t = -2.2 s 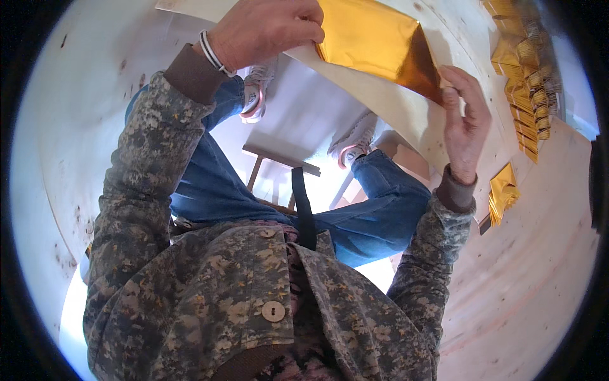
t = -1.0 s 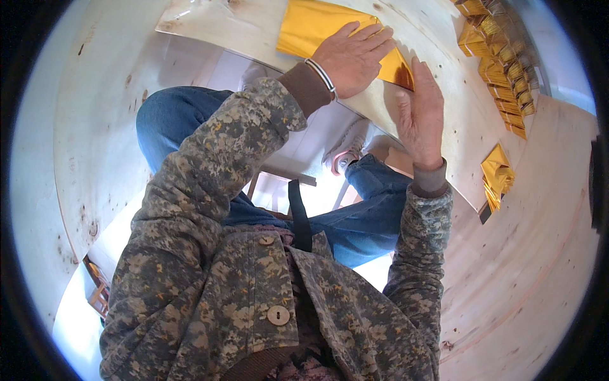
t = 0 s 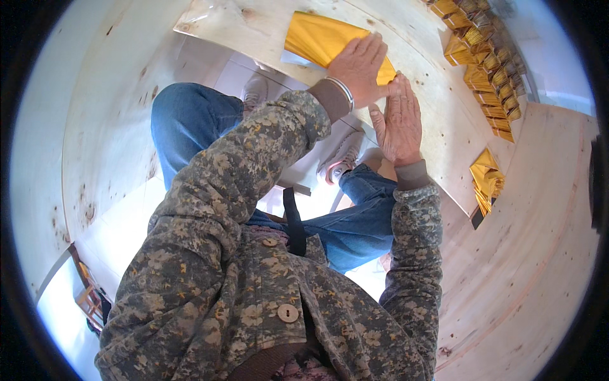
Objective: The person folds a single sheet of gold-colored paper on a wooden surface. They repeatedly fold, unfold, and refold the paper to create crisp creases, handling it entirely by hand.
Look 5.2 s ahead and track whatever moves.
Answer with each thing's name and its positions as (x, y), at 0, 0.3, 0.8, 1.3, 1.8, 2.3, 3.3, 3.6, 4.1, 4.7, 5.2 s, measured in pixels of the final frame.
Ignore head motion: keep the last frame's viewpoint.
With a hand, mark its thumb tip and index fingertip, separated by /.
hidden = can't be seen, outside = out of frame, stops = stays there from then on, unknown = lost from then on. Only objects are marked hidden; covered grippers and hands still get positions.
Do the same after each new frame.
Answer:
gold foil paper sheet: (338, 48) (338, 48) (337, 44) (345, 41) (349, 44) (352, 52) (356, 72) (361, 71) (363, 72) stops
left hand: (398, 89)/(385, 45) (393, 77)/(382, 41) (393, 52)/(383, 31) (371, 69)/(358, 33) (348, 47)/(322, 10) (333, 46)/(323, 12) (310, 80)/(313, 73) (318, 76)/(316, 69) (331, 66)/(327, 58) (348, 55)/(339, 52) (353, 56)/(345, 52)
right hand: (370, 107)/(396, 77) (374, 105)/(394, 77) (366, 69)/(370, 46) (359, 74)/(373, 48) (360, 77)/(375, 49) (364, 82)/(378, 54) (354, 108)/(359, 84) (330, 92)/(337, 84) (347, 71)/(347, 75) (358, 70)/(356, 72) (360, 70)/(359, 75)

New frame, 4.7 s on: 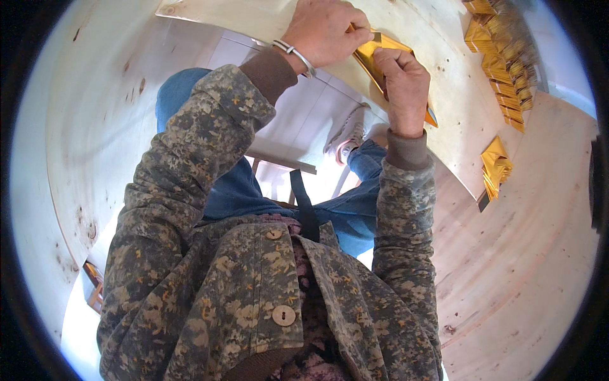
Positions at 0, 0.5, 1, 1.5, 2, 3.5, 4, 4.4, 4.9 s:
left hand: (365, 35)/(354, 31) (371, 37)/(361, 31) (380, 34)/(371, 31) (373, 38)/(370, 28) (354, 103)/(372, 61) (345, 116)/(369, 61) (373, 93)/(372, 59) (348, 86)/(361, 53) (314, 80)/(347, 50)
right hand: (375, 52)/(372, 53) (378, 53)/(376, 56) (383, 52)/(381, 55) (388, 53)/(385, 58) (390, 56)/(390, 62) (395, 62)/(396, 67) (393, 67)/(395, 71) (367, 89)/(375, 79) (373, 71)/(382, 50)

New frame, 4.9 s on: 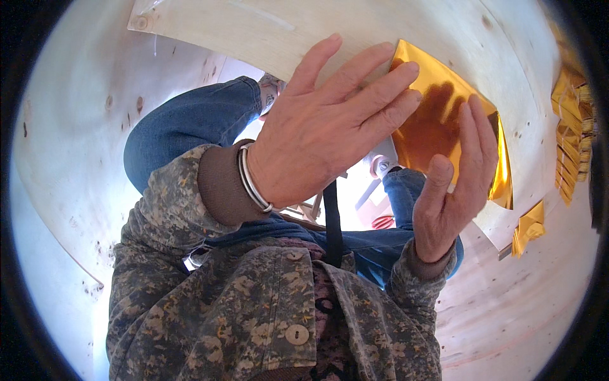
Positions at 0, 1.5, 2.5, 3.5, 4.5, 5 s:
gold foil paper sheet: (445, 119) (457, 114) stops
left hand: (352, 127)/(408, 95) (421, 116)/(414, 65) (437, 86)/(432, 59) (417, 170)/(420, 93) unknown
right hand: (438, 150)/(458, 108) (428, 146)/(443, 129) (459, 125)/(464, 134) (465, 129)/(468, 139) (467, 129)/(469, 140) (464, 125)/(468, 137)

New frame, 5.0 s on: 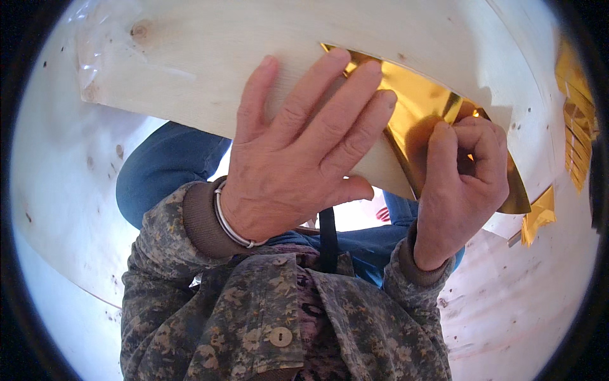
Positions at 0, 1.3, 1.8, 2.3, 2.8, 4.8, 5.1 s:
gold foil paper sheet: (426, 112) (423, 116) (422, 115) (421, 114) (426, 116) (451, 117) (448, 116)
right hand: (440, 126)/(446, 142) (439, 119)/(441, 137) (438, 120)/(439, 137) (436, 119)/(441, 136) (438, 117)/(443, 135) (351, 156)/(399, 134) (352, 159)/(399, 137)

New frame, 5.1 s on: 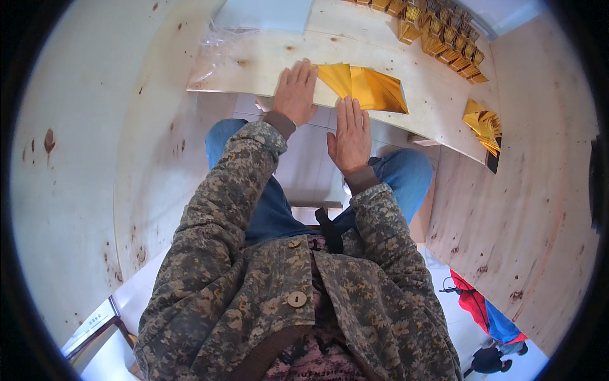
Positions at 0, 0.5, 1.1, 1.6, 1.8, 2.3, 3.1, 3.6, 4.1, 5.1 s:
left hand: (312, 101)/(314, 66) (333, 100)/(334, 73) (352, 111)/(348, 82) stops
right hand: (331, 135)/(342, 101) (331, 135)/(341, 103) (337, 138)/(340, 110) (336, 147)/(340, 111) (336, 148)/(340, 111) (337, 148)/(340, 112) (341, 121)/(360, 93) (345, 106)/(375, 83) (350, 108)/(374, 84) (356, 107)/(377, 84)

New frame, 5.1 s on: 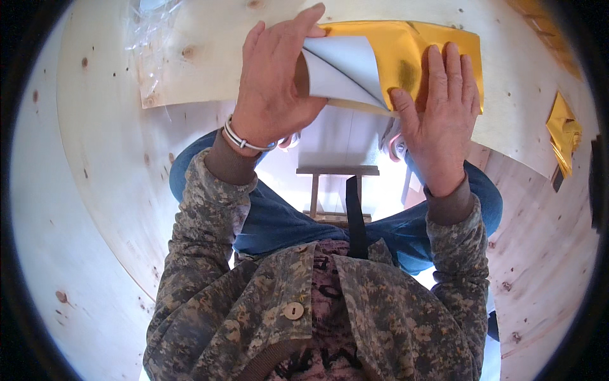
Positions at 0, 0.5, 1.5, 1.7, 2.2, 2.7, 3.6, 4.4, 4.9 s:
gold foil paper sheet: (390, 65) (372, 65) (398, 56) (398, 56) (400, 54) (404, 55) (380, 54) (398, 41) (406, 58)
left hand: (327, 81)/(332, 18) (309, 94)/(315, 86) (348, 50)/(326, 12) (349, 50)/(326, 12) (350, 49)/(344, 25) (350, 51)/(363, 34) (300, 78)/(315, 67) (332, 35)/(325, 17) (323, 16)/(316, 6)
right hand: (395, 88)/(432, 49) (399, 87)/(433, 47) (398, 90)/(434, 48) (398, 90)/(434, 49) (399, 90)/(435, 48) (398, 91)/(435, 48) (399, 87)/(437, 48) (440, 88)/(451, 58) (487, 67)/(480, 48)

